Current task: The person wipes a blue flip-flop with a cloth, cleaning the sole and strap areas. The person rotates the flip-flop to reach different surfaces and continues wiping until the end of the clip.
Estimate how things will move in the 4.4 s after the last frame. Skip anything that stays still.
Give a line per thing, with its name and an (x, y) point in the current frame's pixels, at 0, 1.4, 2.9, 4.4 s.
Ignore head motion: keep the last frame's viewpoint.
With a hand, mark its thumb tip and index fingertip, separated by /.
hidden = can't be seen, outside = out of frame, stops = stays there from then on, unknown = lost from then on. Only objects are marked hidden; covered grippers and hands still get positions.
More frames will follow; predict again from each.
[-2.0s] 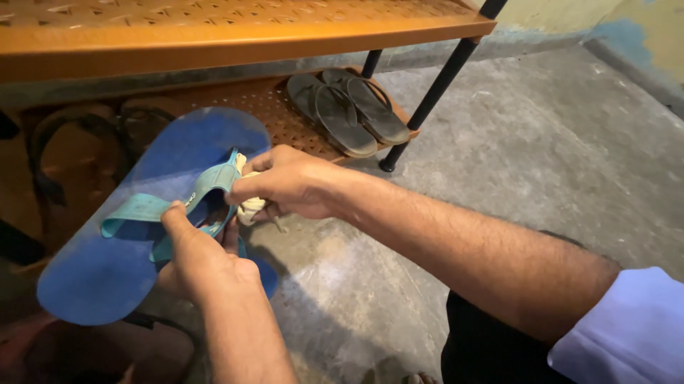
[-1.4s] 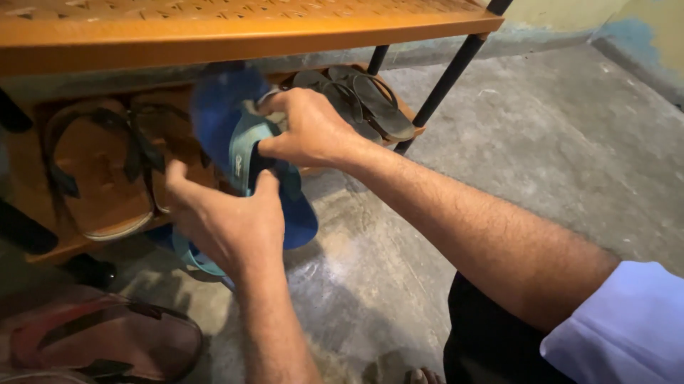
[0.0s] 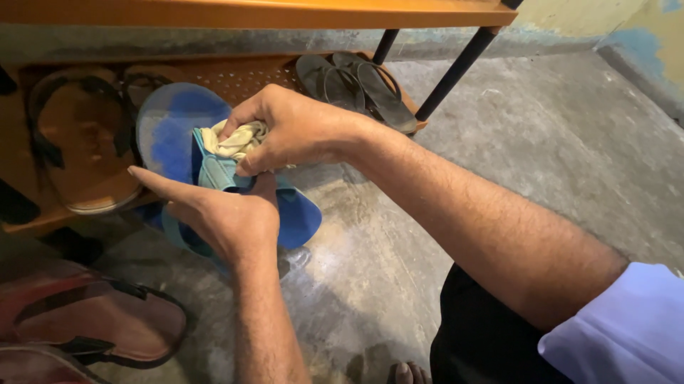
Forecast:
blue flip-flop with teal straps: (222, 171) (195, 182) (196, 169) (200, 163)
pale yellow cloth: (235, 139) (268, 133) (240, 164) (233, 152)
left hand: (268, 174)/(129, 172) (195, 169)/(153, 215) (168, 192)/(164, 196) (171, 184)/(163, 187)
right hand: (245, 169)/(226, 147) (282, 140)/(275, 117) (275, 164)/(243, 152) (259, 156)/(241, 142)

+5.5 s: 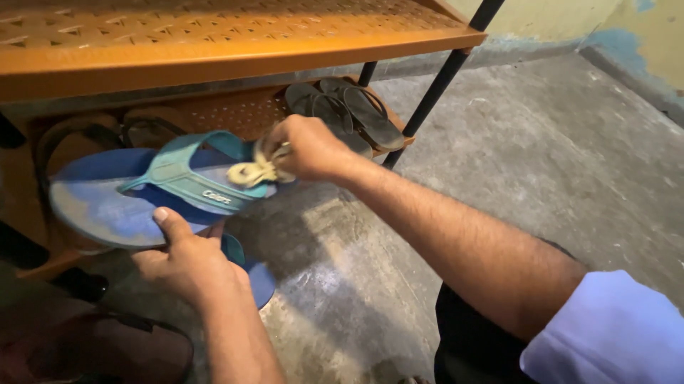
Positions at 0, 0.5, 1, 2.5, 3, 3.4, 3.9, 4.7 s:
blue flip-flop with teal straps: (176, 190) (173, 188) (161, 184) (172, 188) (160, 193) (170, 187) (205, 184) (195, 215)
pale yellow cloth: (260, 169) (268, 163) (272, 163) (273, 175) (269, 187) (288, 164) (271, 176) (278, 158)
left hand: (161, 210)/(145, 211) (153, 210)/(144, 215) (140, 209)/(140, 211) (153, 212)/(144, 215) (141, 219)/(129, 213) (151, 214)/(141, 215) (163, 205)/(161, 215) (184, 198)/(205, 196)
right hand: (275, 163)/(262, 154) (283, 153)/(273, 143) (287, 158)/(275, 152) (273, 165)/(269, 154) (268, 178)/(265, 168) (289, 146)/(283, 142) (255, 150)/(261, 142) (266, 145)/(260, 127)

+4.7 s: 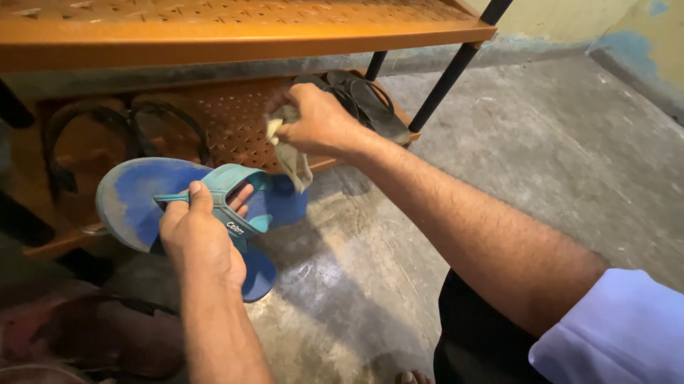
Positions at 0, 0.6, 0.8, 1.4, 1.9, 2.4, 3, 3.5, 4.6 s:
blue flip-flop with teal straps: (203, 201) (217, 190) (210, 194) (229, 203) (246, 210) (235, 203) (238, 203) (226, 198) (212, 198)
pale yellow cloth: (287, 147) (273, 174) (214, 155) (210, 177) (204, 157) (251, 158) (269, 173) (279, 209) (279, 207)
left hand: (193, 184)/(214, 182) (205, 175)/(225, 172) (218, 179)/(230, 167) (239, 192)/(244, 173) (265, 182)/(275, 182) (241, 180)/(257, 183) (239, 162)/(254, 189) (225, 152)/(230, 175) (185, 182)/(207, 186)
right hand: (276, 134)/(270, 116) (268, 149)/(266, 149) (235, 169)/(224, 153) (244, 188)/(213, 169) (229, 164)/(198, 155) (284, 171)/(248, 169) (263, 183)/(253, 180) (230, 175)/(262, 186) (269, 160)/(264, 173)

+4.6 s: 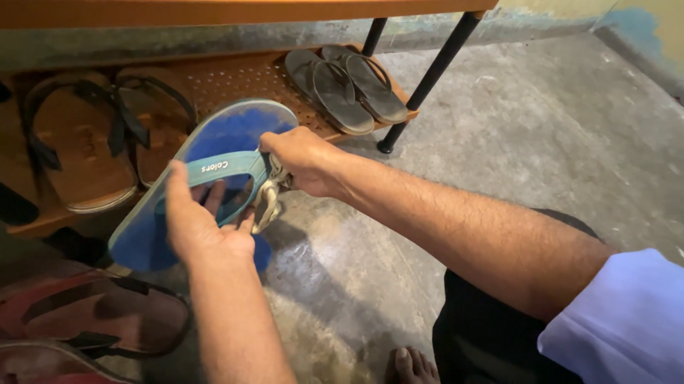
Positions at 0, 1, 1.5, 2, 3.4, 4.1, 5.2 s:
blue flip-flop with teal straps: (201, 183) (171, 196) (184, 192) (179, 189) (177, 184) (161, 196) (170, 198)
pale yellow cloth: (271, 192) (263, 134) (253, 123) (235, 126) (215, 150) (264, 136) (269, 126)
left hand: (170, 167)/(195, 171) (203, 184)/(207, 197) (219, 177)/(226, 193) (219, 175)/(227, 194) (218, 172)/(220, 185) (191, 183)/(199, 199) (192, 189)/(198, 206)
right hand: (259, 143)/(256, 157) (263, 141)/(261, 120) (258, 145)/(252, 125) (251, 144)/(239, 135) (219, 147)/(203, 136) (273, 115)/(275, 100) (268, 124)/(258, 110)

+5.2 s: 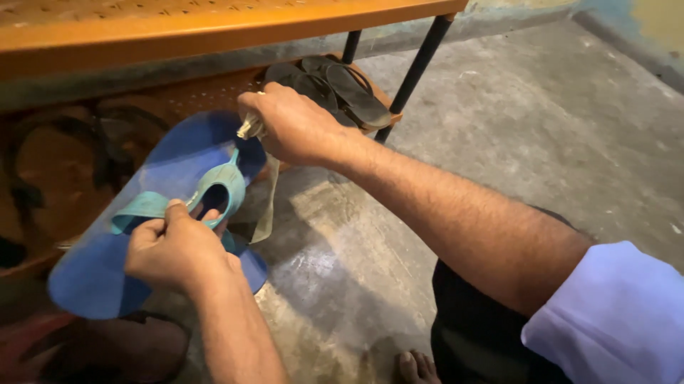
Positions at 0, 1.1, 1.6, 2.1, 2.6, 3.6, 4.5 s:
blue flip-flop with teal straps: (158, 211) (175, 217) (183, 218) (170, 222) (171, 215) (163, 208) (148, 202)
pale yellow cloth: (254, 132) (260, 162) (252, 175) (210, 164) (218, 159) (199, 157) (216, 157)
left hand: (180, 201)/(188, 217) (198, 198)/(207, 214) (209, 202)/(213, 220) (206, 205)/(215, 224) (215, 194)/(220, 213) (200, 194)/(203, 204) (191, 190)/(193, 186)
right hand: (253, 131)/(243, 117) (253, 156)/(287, 128) (246, 155)/(240, 140) (239, 183)/(241, 171) (240, 161)/(219, 137) (228, 165)/(198, 159) (236, 148)/(217, 143)

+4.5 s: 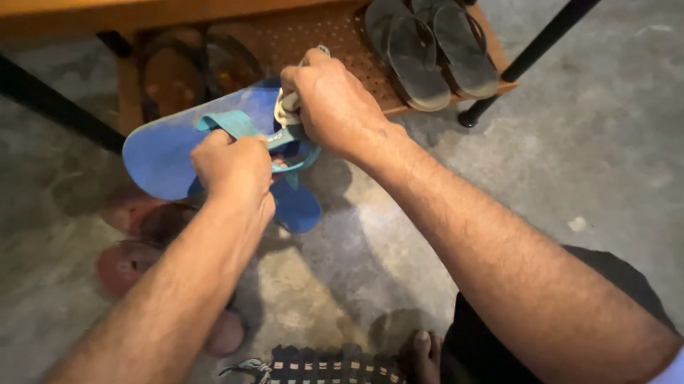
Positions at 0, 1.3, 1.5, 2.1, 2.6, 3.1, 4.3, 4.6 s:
blue flip-flop with teal straps: (222, 139) (230, 137) (232, 129) (225, 124) (204, 124) (212, 137) (227, 135) (236, 142)
pale yellow cloth: (287, 107) (275, 97) (338, 105) (327, 89) (314, 85) (319, 100) (319, 113) (270, 93)
left hand: (261, 134)/(263, 131) (269, 145)/(277, 131) (261, 136)/(266, 129) (257, 128)/(262, 122) (233, 120)/(236, 111) (255, 136)/(260, 128) (267, 137)/(271, 141) (272, 143)/(276, 150)
right hand: (308, 100)/(291, 91) (297, 105)/(274, 88) (351, 99)/(334, 78) (344, 82)/(324, 62) (329, 90)/(322, 69) (328, 89)/(325, 68) (328, 116)/(313, 93) (291, 125)/(265, 108)

